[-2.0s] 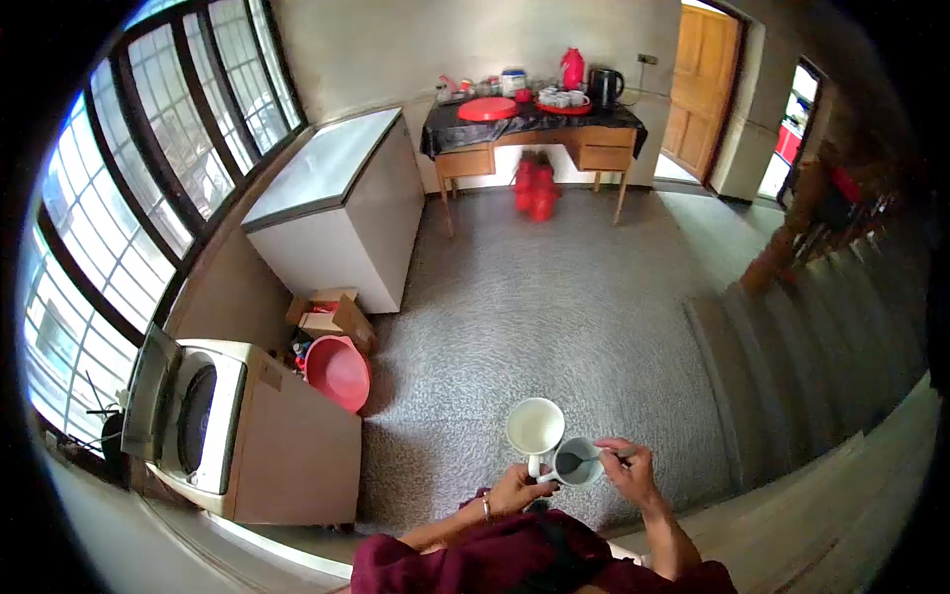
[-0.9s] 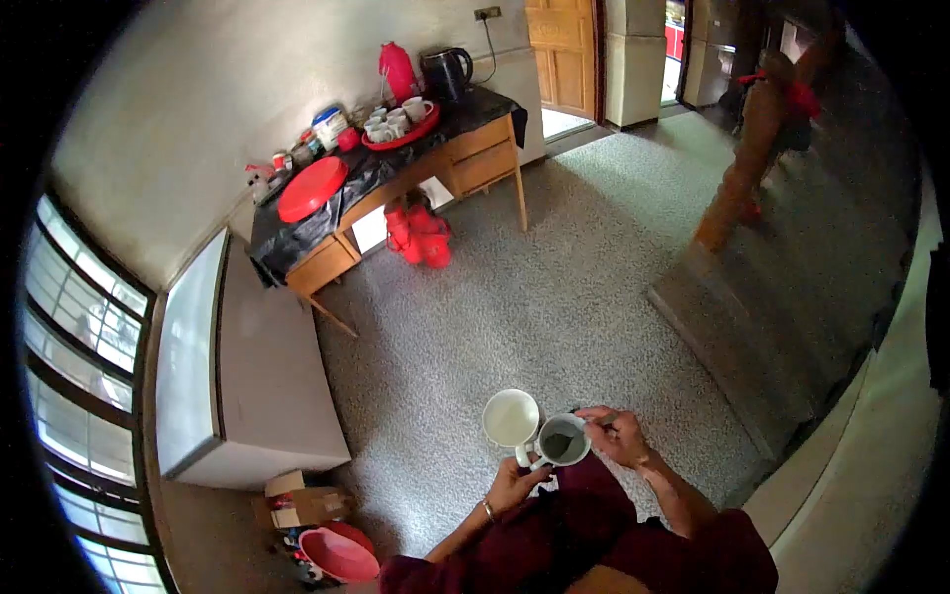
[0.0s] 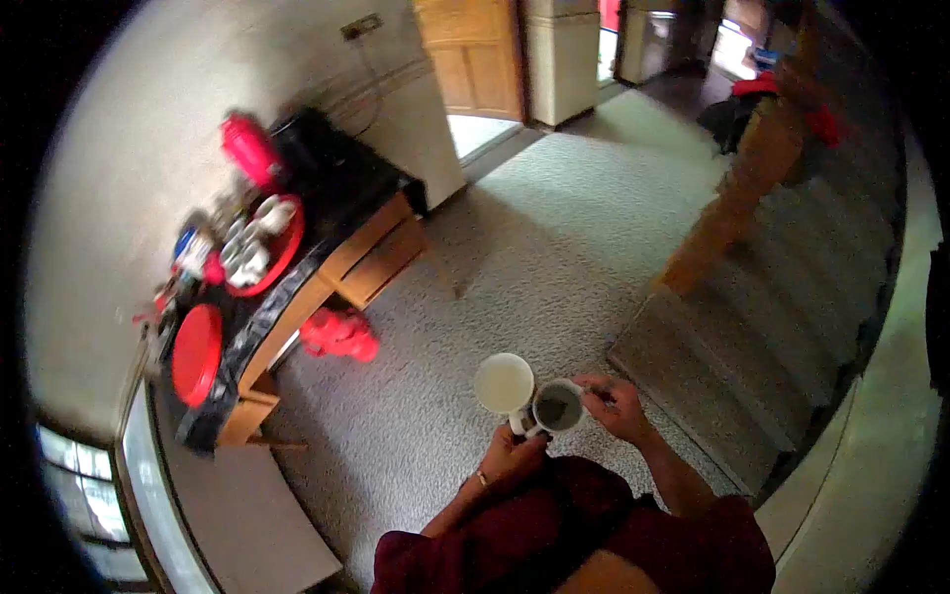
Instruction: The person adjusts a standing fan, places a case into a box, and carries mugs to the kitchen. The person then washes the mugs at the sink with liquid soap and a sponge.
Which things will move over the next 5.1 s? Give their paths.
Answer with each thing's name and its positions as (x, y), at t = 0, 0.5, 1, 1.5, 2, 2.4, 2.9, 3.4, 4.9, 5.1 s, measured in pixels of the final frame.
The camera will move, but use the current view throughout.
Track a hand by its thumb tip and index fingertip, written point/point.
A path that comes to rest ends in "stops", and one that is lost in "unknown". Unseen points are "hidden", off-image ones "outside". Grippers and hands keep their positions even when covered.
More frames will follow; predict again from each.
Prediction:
large white patterned mug: (505, 385) (545, 223) (591, 127) (602, 82) (625, 58) (642, 48) (643, 32) (650, 26) (618, 7) (612, 3)
small pale grey mug: (558, 407) (585, 248) (623, 143) (625, 91) (645, 64) (658, 52) (656, 36) (662, 31) (630, 10) (623, 5)
metal spoon: (573, 399) (604, 228) (637, 125) (632, 76) (653, 63) (665, 51) (662, 36) (668, 32) (633, 10) (626, 5)
left hand: (545, 436)/(549, 433) (573, 260)/(574, 260) (615, 148)/(616, 150) (613, 92)/(614, 96) (636, 66)/(637, 68) (651, 54)/(651, 55) (649, 36)/(650, 37) (656, 30)/(657, 32) (628, 10)/(628, 11) (622, 5)/(623, 6)
right hand: (584, 396)/(579, 384) (610, 225)/(607, 217) (640, 125)/(635, 122) (635, 75)/(634, 78) (676, 125)/(675, 129) (689, 118)/(690, 121) (677, 88)/(676, 91) (670, 82)/(670, 84) (656, 48)/(657, 50) (652, 42)/(653, 43)

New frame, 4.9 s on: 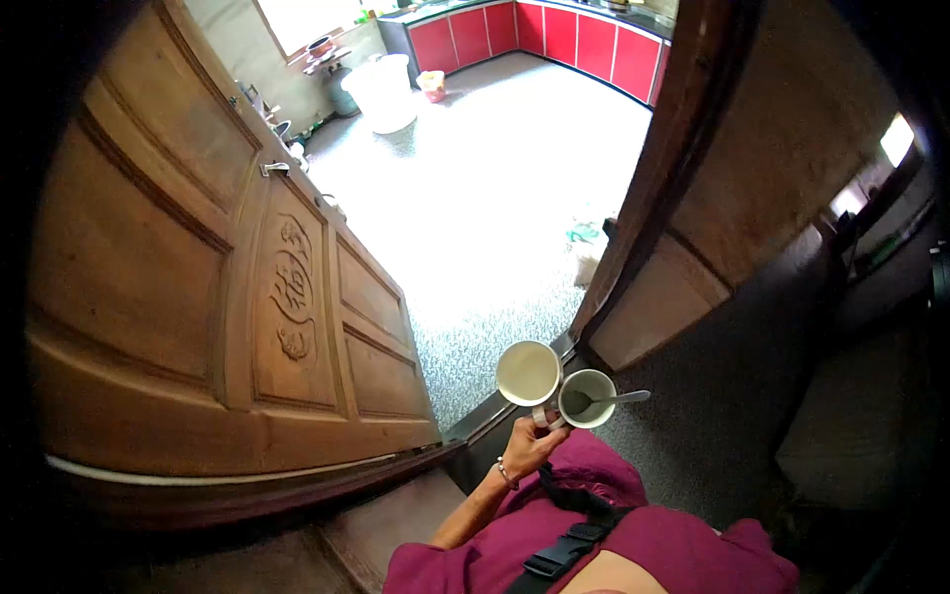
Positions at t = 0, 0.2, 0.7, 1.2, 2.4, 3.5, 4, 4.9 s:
large white patterned mug: (528, 373) (511, 301) (437, 208) (420, 149) (448, 43) (470, 11) outside outside
small pale grey mug: (586, 399) (569, 308) (467, 192) (433, 127) (457, 28) (480, 3) outside outside
metal spoon: (610, 399) (588, 302) (479, 185) (442, 121) (462, 25) (484, 1) outside outside
left hand: (566, 429)/(568, 428) (558, 359)/(562, 355) (475, 247)/(480, 245) (441, 171)/(444, 173) (460, 50)/(460, 52) (480, 18)/(480, 19) (485, 7)/(487, 8) outside
right hand: (628, 501)/(627, 505) (639, 450)/(639, 455) (534, 267)/(528, 271) (490, 194)/(486, 195) (482, 59)/(482, 60) (494, 25)/(492, 26) (498, 12)/(496, 13) (510, 4)/(508, 5)

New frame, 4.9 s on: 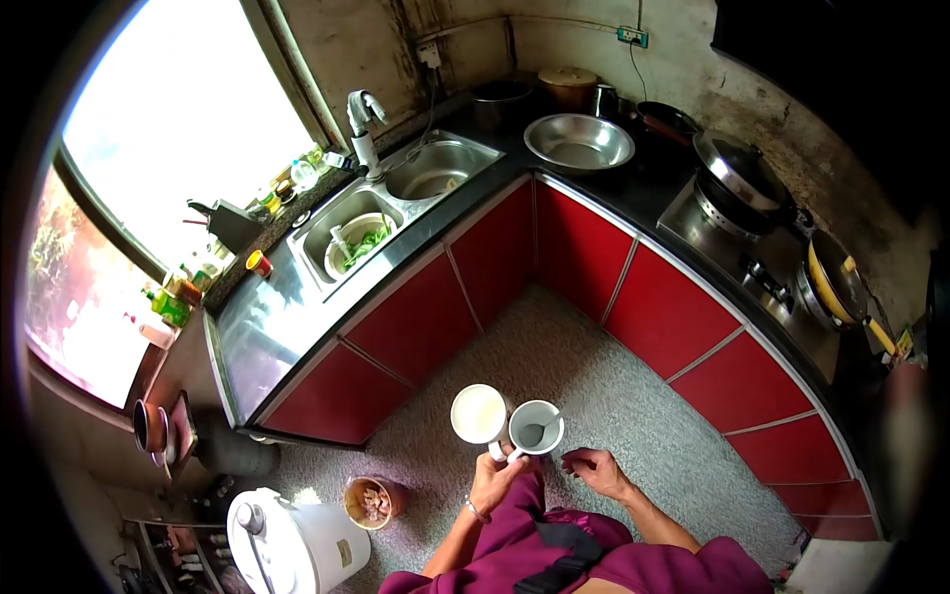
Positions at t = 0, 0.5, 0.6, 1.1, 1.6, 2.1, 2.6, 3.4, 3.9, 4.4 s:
large white patterned mug: (478, 414) (428, 268) (420, 250) (399, 186) (398, 175) (426, 186) (432, 197) (428, 197) (411, 176) (411, 176)
small pale grey mug: (536, 428) (470, 264) (460, 243) (432, 177) (425, 170) (440, 191) (443, 202) stops
metal spoon: (545, 425) (477, 244) (467, 223) (436, 162) (426, 160) (447, 180) (449, 188) (439, 191) stops
left hand: (521, 454)/(521, 457) (462, 290)/(462, 294) (457, 269)/(457, 271) (433, 198)/(431, 200) (421, 185)/(423, 188) (430, 201)/(432, 203) (432, 211)/(433, 216) (423, 213)/(422, 215) (373, 152)/(346, 149) (370, 144)/(349, 141)
right hand: (574, 459)/(563, 455) (523, 317)/(513, 317) (520, 304)/(510, 303) (513, 207)/(506, 208) (465, 202)/(459, 204) (448, 202)/(443, 203) (450, 188)/(445, 189) (438, 182)/(435, 183) (401, 111)/(399, 109) (354, 102)/(359, 104)

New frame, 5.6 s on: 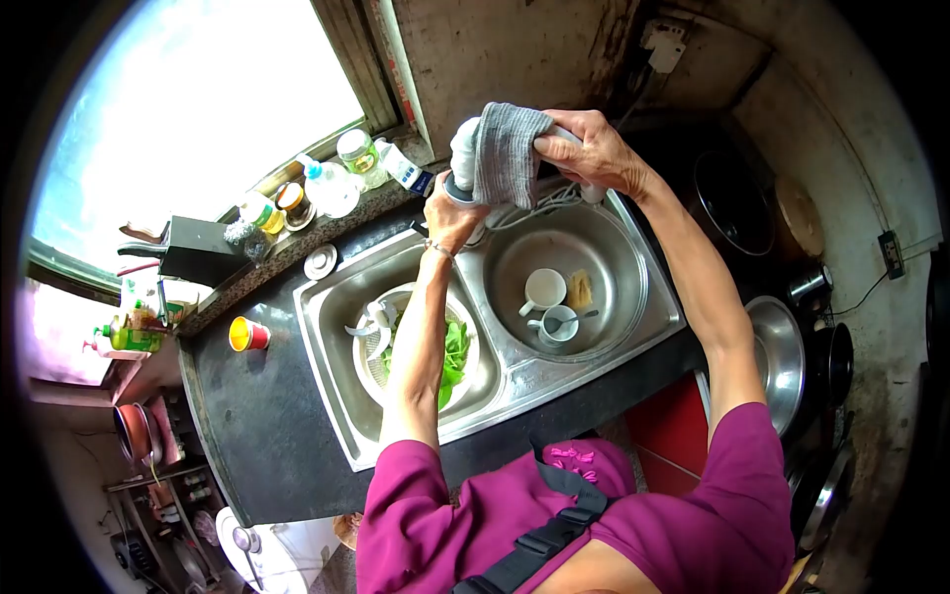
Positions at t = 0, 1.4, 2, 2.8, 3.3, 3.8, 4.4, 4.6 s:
large white patterned mug: (545, 290) (551, 286) (572, 264) (575, 266) (573, 261) (578, 257) stops
black faucet lever: (420, 229) (420, 229) (420, 229) (434, 230) (437, 232) (450, 238) stops
left hand: (489, 199)/(457, 173) (538, 305)/(529, 302) (547, 276)/(531, 274) (459, 234)/(444, 228) (465, 237)/(447, 228) (467, 242)/(447, 229) (476, 260)/(429, 246) (531, 287)/(505, 267)
right hand: (534, 145)/(520, 134) (613, 301)/(608, 294) (577, 291)/(582, 288) (586, 287)/(591, 285) (584, 282)/(590, 280) (590, 282)/(595, 278) (595, 284)/(600, 281) (589, 278)/(596, 277)

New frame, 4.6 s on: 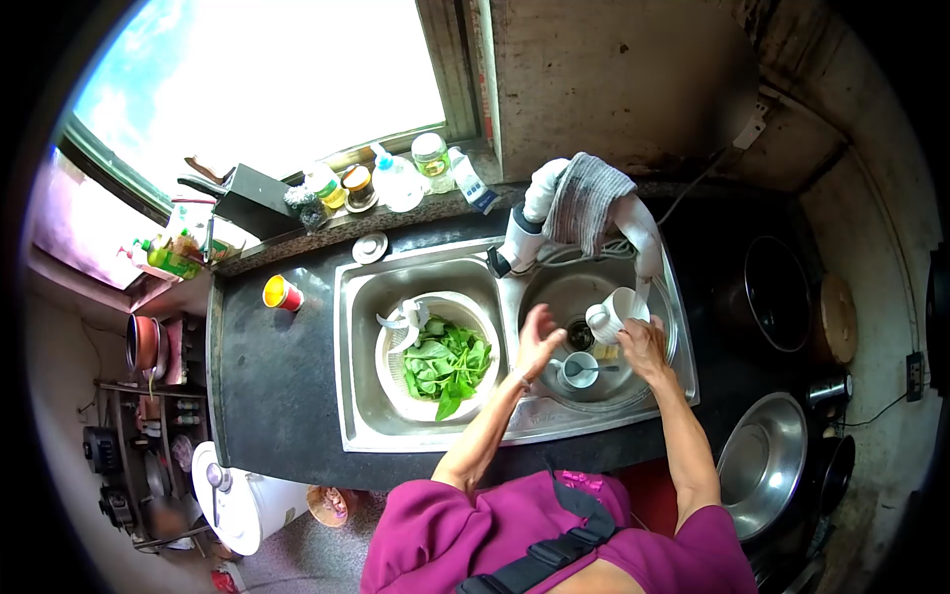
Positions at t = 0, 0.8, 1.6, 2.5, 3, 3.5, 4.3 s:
left hand: (562, 329)/(543, 303) (612, 291)/(617, 287) (600, 284)/(610, 292) (615, 285)/(621, 295) (598, 283)/(614, 292) (602, 277)/(617, 290) (591, 274)/(605, 292)
right hand: (620, 335)/(626, 336) (606, 330)/(599, 311) (612, 337)/(607, 328) (602, 349)/(599, 315) (623, 292)/(609, 286) (612, 331)/(598, 309) (597, 342)/(599, 329)

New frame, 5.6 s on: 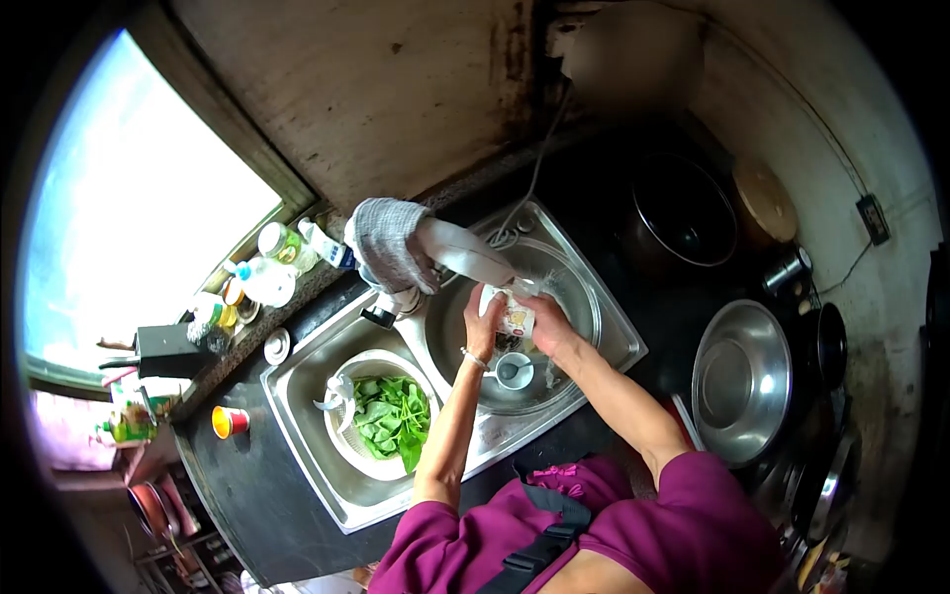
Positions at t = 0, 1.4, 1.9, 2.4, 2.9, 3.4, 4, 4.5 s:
large white patterned mug: (509, 310) (521, 312) (521, 315) (522, 326) (528, 313) (517, 313) (519, 306) (499, 318)
left hand: (497, 296)/(495, 286) (497, 299)/(515, 295) (496, 301)/(495, 290) (494, 307)/(518, 302) (518, 305)/(502, 282) (489, 297)/(510, 298) (517, 307)/(491, 281) (476, 300)/(498, 297)
right hand: (515, 299)/(505, 294) (528, 332)/(518, 322) (528, 297)/(521, 310) (545, 351)/(517, 341) (543, 294)/(526, 294) (536, 349)/(528, 327) (540, 287)/(520, 286) (525, 353)/(514, 332)

